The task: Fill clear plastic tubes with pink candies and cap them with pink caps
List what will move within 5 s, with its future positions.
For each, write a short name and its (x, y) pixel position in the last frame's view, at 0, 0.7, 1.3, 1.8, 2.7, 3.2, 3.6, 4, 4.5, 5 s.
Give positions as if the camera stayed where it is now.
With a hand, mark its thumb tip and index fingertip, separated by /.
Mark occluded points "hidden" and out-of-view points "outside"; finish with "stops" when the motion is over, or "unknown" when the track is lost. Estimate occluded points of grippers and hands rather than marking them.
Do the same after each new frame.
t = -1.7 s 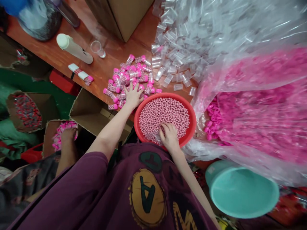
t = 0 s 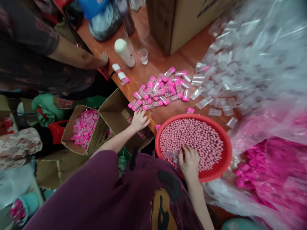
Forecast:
bunch of pink-capped candy tubes: (153, 93) (147, 100) (151, 135) stops
small bunch of pink-capped candy tubes: (177, 80) (177, 80) (177, 80) (177, 80) (175, 83) (140, 121) hidden hidden hidden hidden
few pink-capped candy tubes: hidden hidden (185, 99) (185, 99) (185, 99) (185, 99) (185, 99) (181, 104) (142, 112) (141, 111)
left hand: (150, 117)/(147, 117) (161, 99)/(158, 90) (137, 98)/(132, 94) (140, 90)/(136, 87) (190, 86)/(184, 72) (145, 116)/(142, 111) (172, 113)/(175, 109) (184, 115)/(184, 112) (149, 131)/(151, 124) (149, 133)/(148, 131)

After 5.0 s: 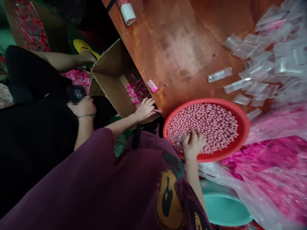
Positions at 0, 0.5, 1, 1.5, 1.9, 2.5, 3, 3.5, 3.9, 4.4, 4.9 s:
few pink-capped candy tubes: (153, 86) (153, 86) (148, 92) hidden hidden hidden hidden hidden hidden hidden hidden
clear plastic tube: hidden (177, 142) (177, 142) (177, 142) (178, 141) (186, 125) (189, 125) (195, 105) (197, 125) (207, 134) (214, 140)
pink cap: hidden hidden hidden hidden hidden hidden hidden hidden hidden (239, 162) (237, 155)
left hand: (155, 112)/(154, 110) (146, 116)/(146, 117) (155, 90)/(153, 89) (211, 74)/(213, 63) (192, 116)/(193, 114) (182, 126)/(187, 122) (191, 132)/(195, 127) (199, 114)/(203, 112) (197, 130)/(202, 131) (211, 143)/(216, 138) (224, 150)/(219, 144)
right hand: (188, 133)/(188, 128) (191, 134)/(188, 129) (198, 142)/(196, 136) (199, 149)/(196, 142) (179, 141)/(183, 138) (186, 129)/(192, 124) (191, 133)/(189, 126) (216, 153)/(213, 143) (237, 154)/(236, 151) (241, 156)/(237, 153) (245, 163)/(235, 150)

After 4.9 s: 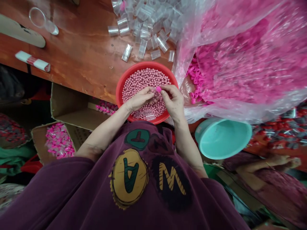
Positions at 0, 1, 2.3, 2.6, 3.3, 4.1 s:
clear plastic tube: (154, 93) (152, 96) (146, 104) (105, 104) hidden hidden
pink cap: (158, 89) (154, 92) (147, 99) (107, 100) hidden hidden
clear plastic tube: hidden hidden (141, 116) (141, 116) (139, 111) (142, 107)
left hand: (156, 93)/(155, 92) (160, 91)/(155, 94) (150, 98)/(148, 100) (110, 102)/(108, 98) (135, 111)/(135, 112) (143, 110)/(141, 112)
right hand: (162, 90)/(159, 88) (158, 94)/(153, 92) (141, 107)/(144, 98) (150, 105)/(150, 103) (142, 110)/(139, 107) (146, 106)/(144, 102)

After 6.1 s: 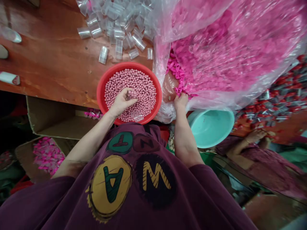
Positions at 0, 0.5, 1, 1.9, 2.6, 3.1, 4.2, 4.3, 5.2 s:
clear plastic tube: (131, 95) (132, 99) (130, 102) (127, 101) (127, 104) (129, 107) (132, 108) (133, 108) (129, 107)
pink cap: (178, 93) (165, 91) (134, 94) (131, 93) (131, 97) (136, 105) (136, 100) (136, 100) (133, 100)
left hand: (136, 100)/(133, 93) (131, 95)/(138, 92) (130, 95)/(135, 99) (128, 94)/(133, 94) (135, 98)/(135, 99) (138, 105)/(136, 108) (136, 101)/(137, 105) (136, 101)/(137, 105) (136, 103)/(137, 104)
right hand: (179, 96)/(178, 93) (166, 90)/(165, 88) (133, 98)/(133, 92) (134, 95)/(133, 93) (132, 99)/(130, 99) (132, 91)/(129, 89) (132, 111)/(132, 96) (131, 111)/(132, 97) (134, 100)/(135, 98)

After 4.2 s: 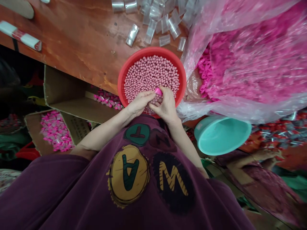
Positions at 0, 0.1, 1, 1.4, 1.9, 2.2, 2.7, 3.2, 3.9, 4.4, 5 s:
clear plastic tube: (156, 99) (156, 99) (154, 97) (156, 99) (156, 99) (154, 98) (155, 97) (150, 91) (148, 92) (156, 90) (160, 90)
pink cap: (158, 92) (158, 92) (157, 92) (158, 93) (159, 92) (157, 93) (159, 92) (158, 99) (160, 92) (163, 83) (164, 85)
left hand: (160, 93)/(160, 97) (160, 92)/(159, 98) (160, 95)/(159, 97) (161, 97)/(159, 98) (160, 97)/(160, 98) (159, 100)/(155, 95) (157, 97)/(154, 97) (155, 95)/(152, 90) (145, 82)/(155, 92) (163, 94)/(161, 88) (167, 93)/(163, 91)
right hand: (151, 103)/(156, 86) (150, 103)/(155, 88) (159, 92)/(158, 89) (161, 94)/(160, 91) (160, 94)/(160, 91) (159, 94)/(158, 91) (159, 95)/(160, 91) (158, 94)/(158, 96) (149, 91)/(149, 88) (164, 85)/(164, 76) (166, 86)/(166, 82)

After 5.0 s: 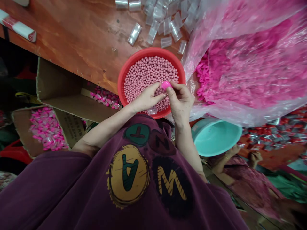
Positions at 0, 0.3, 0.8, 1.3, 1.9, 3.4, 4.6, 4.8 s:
pink cap: (166, 86) (166, 85) (161, 87) (160, 87) (158, 87) hidden hidden hidden
clear plastic tube: (152, 111) (152, 111) (152, 111) (152, 111) (152, 111) (152, 108) (151, 91) (150, 89)
left hand: (167, 94)/(163, 92) (167, 94)/(162, 94) (163, 95)/(161, 94) (161, 95)/(157, 94) (159, 93)/(153, 93) unknown
right hand: (168, 87)/(167, 83) (168, 86)/(167, 83) (164, 89)/(162, 87) (162, 90)/(160, 88) (160, 89)/(158, 86) (152, 103)/(151, 99) (152, 95)/(150, 90) (153, 94)/(150, 89)

